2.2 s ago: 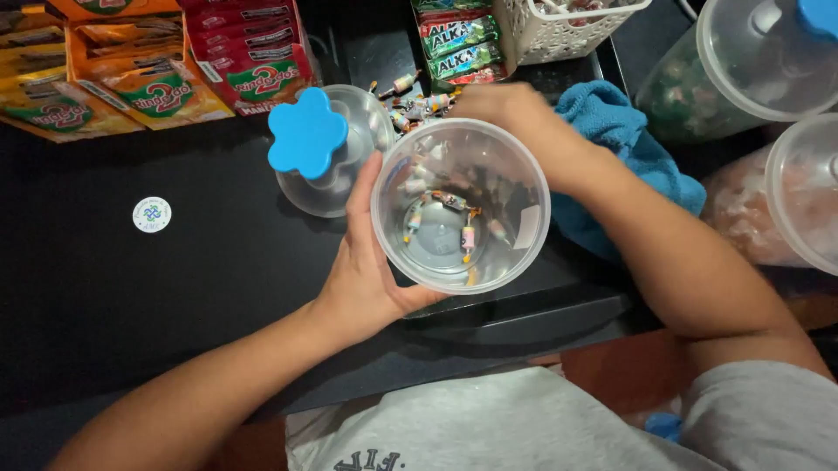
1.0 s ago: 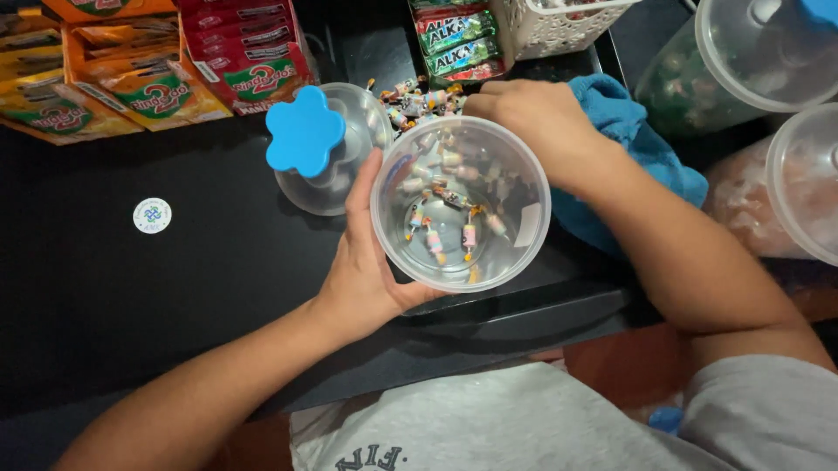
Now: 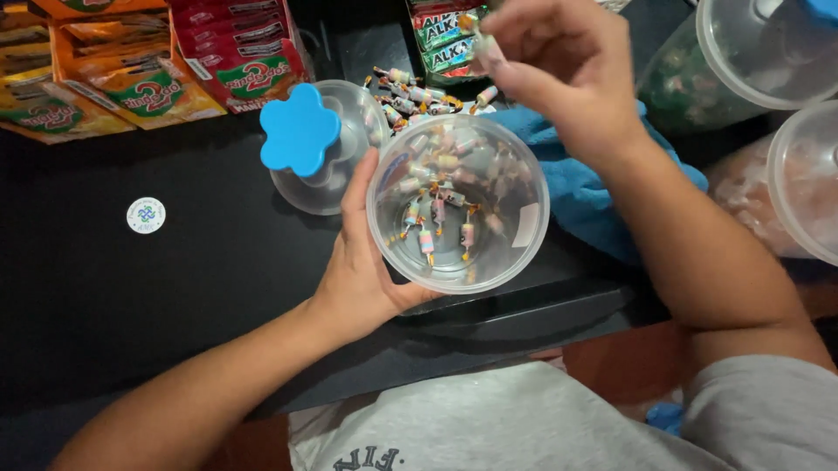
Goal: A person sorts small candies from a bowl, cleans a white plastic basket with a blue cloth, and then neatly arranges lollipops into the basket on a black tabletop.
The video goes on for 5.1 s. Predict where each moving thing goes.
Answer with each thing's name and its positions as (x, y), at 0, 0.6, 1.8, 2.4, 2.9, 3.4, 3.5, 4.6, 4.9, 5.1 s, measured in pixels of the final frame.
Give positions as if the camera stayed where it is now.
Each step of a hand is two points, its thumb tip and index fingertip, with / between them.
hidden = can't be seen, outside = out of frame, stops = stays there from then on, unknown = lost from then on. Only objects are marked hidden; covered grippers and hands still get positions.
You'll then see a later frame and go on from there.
right hand: (492, 64)/(489, 31) (463, 157)/(453, 121) (477, 183)/(437, 156) (496, 89)/(456, 90) (483, 106)/(491, 105) (526, 139)/(512, 102) (538, 137)/(511, 110) (538, 119)/(533, 92) (514, 194)/(535, 155) (527, 67)/(527, 82)

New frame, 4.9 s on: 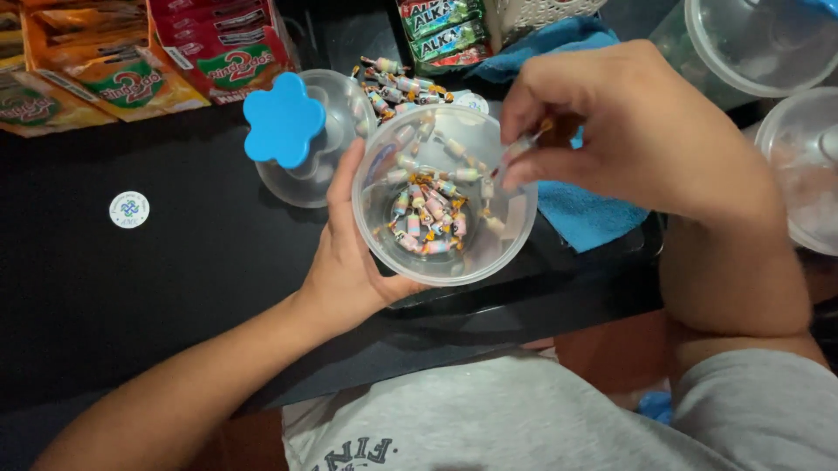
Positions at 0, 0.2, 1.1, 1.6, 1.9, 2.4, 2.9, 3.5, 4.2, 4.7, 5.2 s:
clear plastic jar: (443, 196) (442, 197) (442, 197) (443, 197) (442, 198) (440, 196) (440, 198) (439, 207) (445, 231) (446, 229) (446, 208)
pile of small wrapped candies: (399, 94) (399, 94) (399, 94) (399, 94) (399, 94) (399, 94) (399, 94) (383, 107) (382, 132) (433, 116) (458, 125)
left hand: (440, 277)/(351, 145) (443, 281)/(352, 146) (441, 278)/(350, 144) (441, 280)/(351, 146) (439, 282)/(350, 147) (440, 279)/(349, 146) (438, 281)/(349, 149) (439, 293)/(346, 166) (443, 316)/(350, 182) (439, 314)/(352, 177) (442, 292)/(358, 157)
right hand: (500, 184)/(521, 144) (511, 54)/(512, 69) (501, 159)/(486, 151) (496, 158)/(491, 148) (496, 160)/(522, 158) (523, 172)/(525, 138) (495, 154)/(501, 142) (396, 139)/(357, 76) (373, 209)/(367, 142) (398, 171)/(397, 151) (480, 57)/(455, 58)

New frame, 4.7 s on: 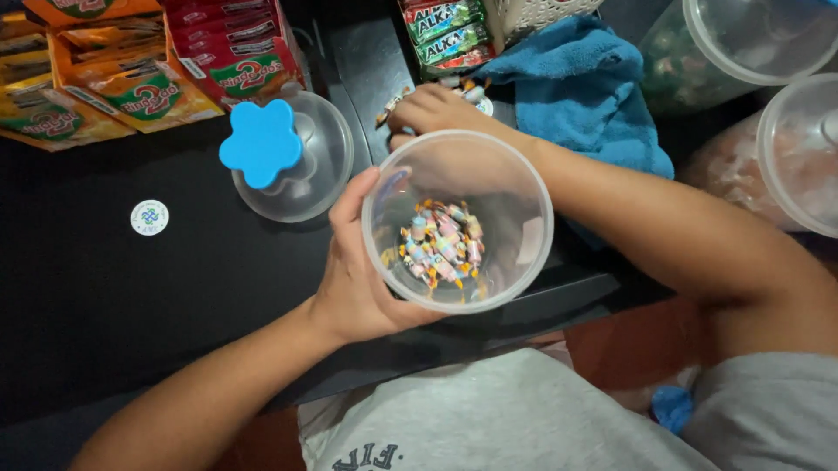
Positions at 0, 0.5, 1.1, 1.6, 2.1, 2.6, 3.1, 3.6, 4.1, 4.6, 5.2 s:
clear plastic jar: (456, 224) (455, 203) stops
pile of small wrapped candies: (439, 115) (467, 122) stops
left hand: (451, 307)/(364, 175) (453, 285)/(369, 156) (451, 280)/(360, 154) (453, 272)/(366, 152) (452, 274)/(366, 150) stops
right hand: (405, 170)/(405, 150) (486, 56)/(461, 58) (458, 142)/(454, 117) (540, 71)/(519, 37) (491, 150)/(441, 105) (459, 173)/(433, 142) (474, 68)/(455, 62) (483, 159)/(466, 130) (507, 99)/(476, 80) (508, 74)/(502, 57) (470, 128)/(472, 110)

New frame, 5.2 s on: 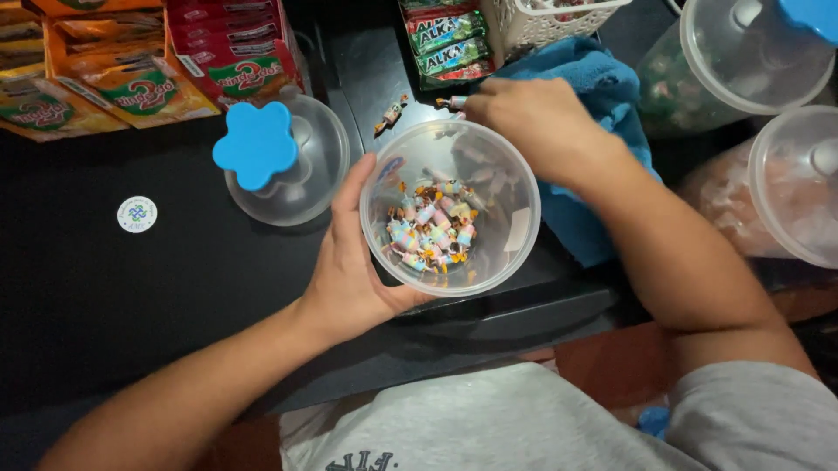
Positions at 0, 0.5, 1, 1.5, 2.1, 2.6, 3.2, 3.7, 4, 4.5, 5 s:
right hand: (469, 139)/(473, 121) (471, 117)/(454, 90) (495, 106)/(483, 94) (507, 106)/(508, 127) (486, 112)/(491, 100) (476, 194)/(477, 184) (501, 156)/(508, 143) (517, 86)/(506, 77) (483, 206)/(425, 173) (515, 125)/(504, 108) (523, 139)/(483, 108)

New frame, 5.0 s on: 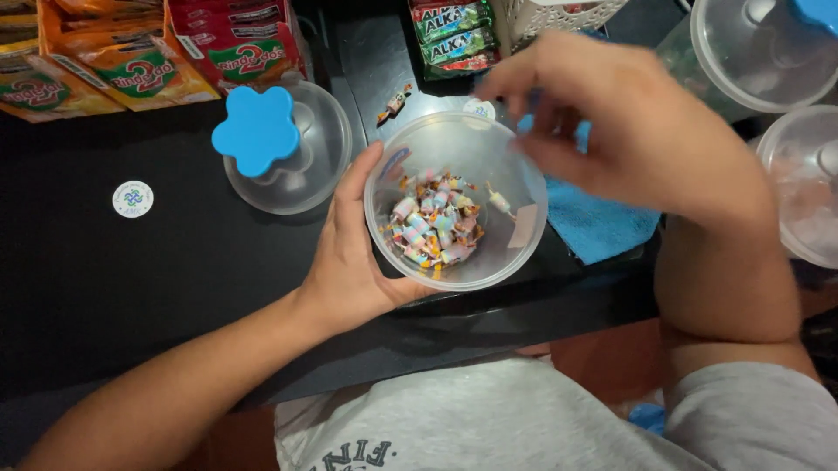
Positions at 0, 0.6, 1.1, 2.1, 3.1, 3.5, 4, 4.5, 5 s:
clear plastic jar: (454, 203) (453, 203) (457, 211) (447, 194) (456, 167) stops
clear lid with blue flower knob: (280, 143) (280, 143) (280, 143) (280, 143) (229, 138) (455, 284) (426, 272) (411, 234) (428, 143)
blue cloth: (592, 209) (592, 209) (592, 209) (592, 209) (604, 183) (569, 330) (500, 248) (519, 322) (501, 276)
single wrapped candy: (395, 103) (395, 103) (395, 103) (433, 59) hidden hidden hidden hidden hidden
left hand: (447, 286)/(370, 151) (443, 284)/(369, 152) (444, 293)/(370, 161) (442, 276)/(356, 148) (223, 144)/(160, 75) (407, 221)/(471, 109) (356, 269)/(413, 122) (314, 196)/(362, 79) (249, 110)/(305, 64)
right hand: (526, 134)/(487, 101) (527, 105)/(524, 80) (438, 115)/(408, 93) (452, 91)/(430, 77) (651, 185)/(646, 166) (515, 256)/(598, 188) (502, 208)/(444, 178) (479, 320)/(514, 255) (522, 175)/(581, 79)

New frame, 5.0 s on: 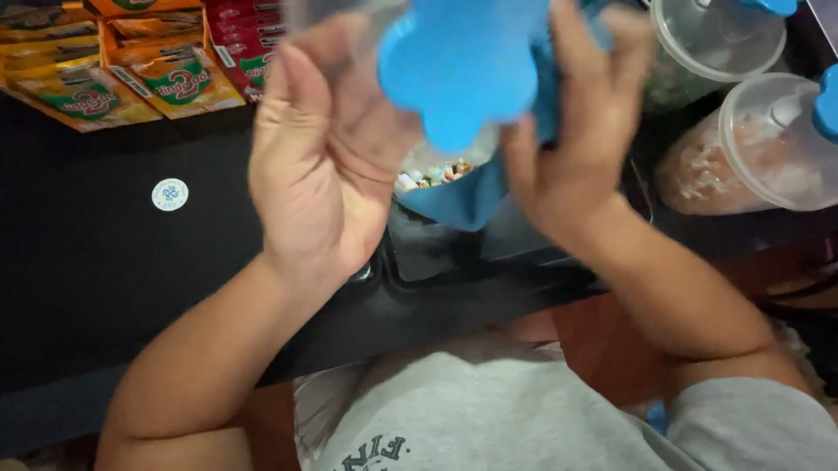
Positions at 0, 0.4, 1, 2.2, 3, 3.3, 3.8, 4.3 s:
clear plastic jar: (439, 167) (439, 167) (439, 167) (439, 167) (439, 167) (439, 167) (439, 167) (484, 94)
clear lid with blue flower knob: (439, 72) (414, 76) (516, 97) (360, 86) (468, 76) (486, 86) (470, 100) (468, 93)
blue cloth: (504, 150) (503, 134) (610, 56) (410, 123) (653, 137) (584, 118) (557, 113) (557, 113)
left hand: (296, 62)/(338, 26) (425, 120)/(445, 45) (487, 216)/(522, 146) (278, 61)/(378, 99) (461, 134)/(421, 5) (507, 130)/(482, 10) (500, 133)/(488, 19) (486, 131)/(438, 11)
right hand: (514, 110)/(552, 21) (583, 152)/(600, 115) (673, 43)/outside (424, 187)/(410, 172) (635, 41)/(638, 55) (555, 177)/(524, 135) (512, 207)/(521, 165) (517, 182)/(525, 167)

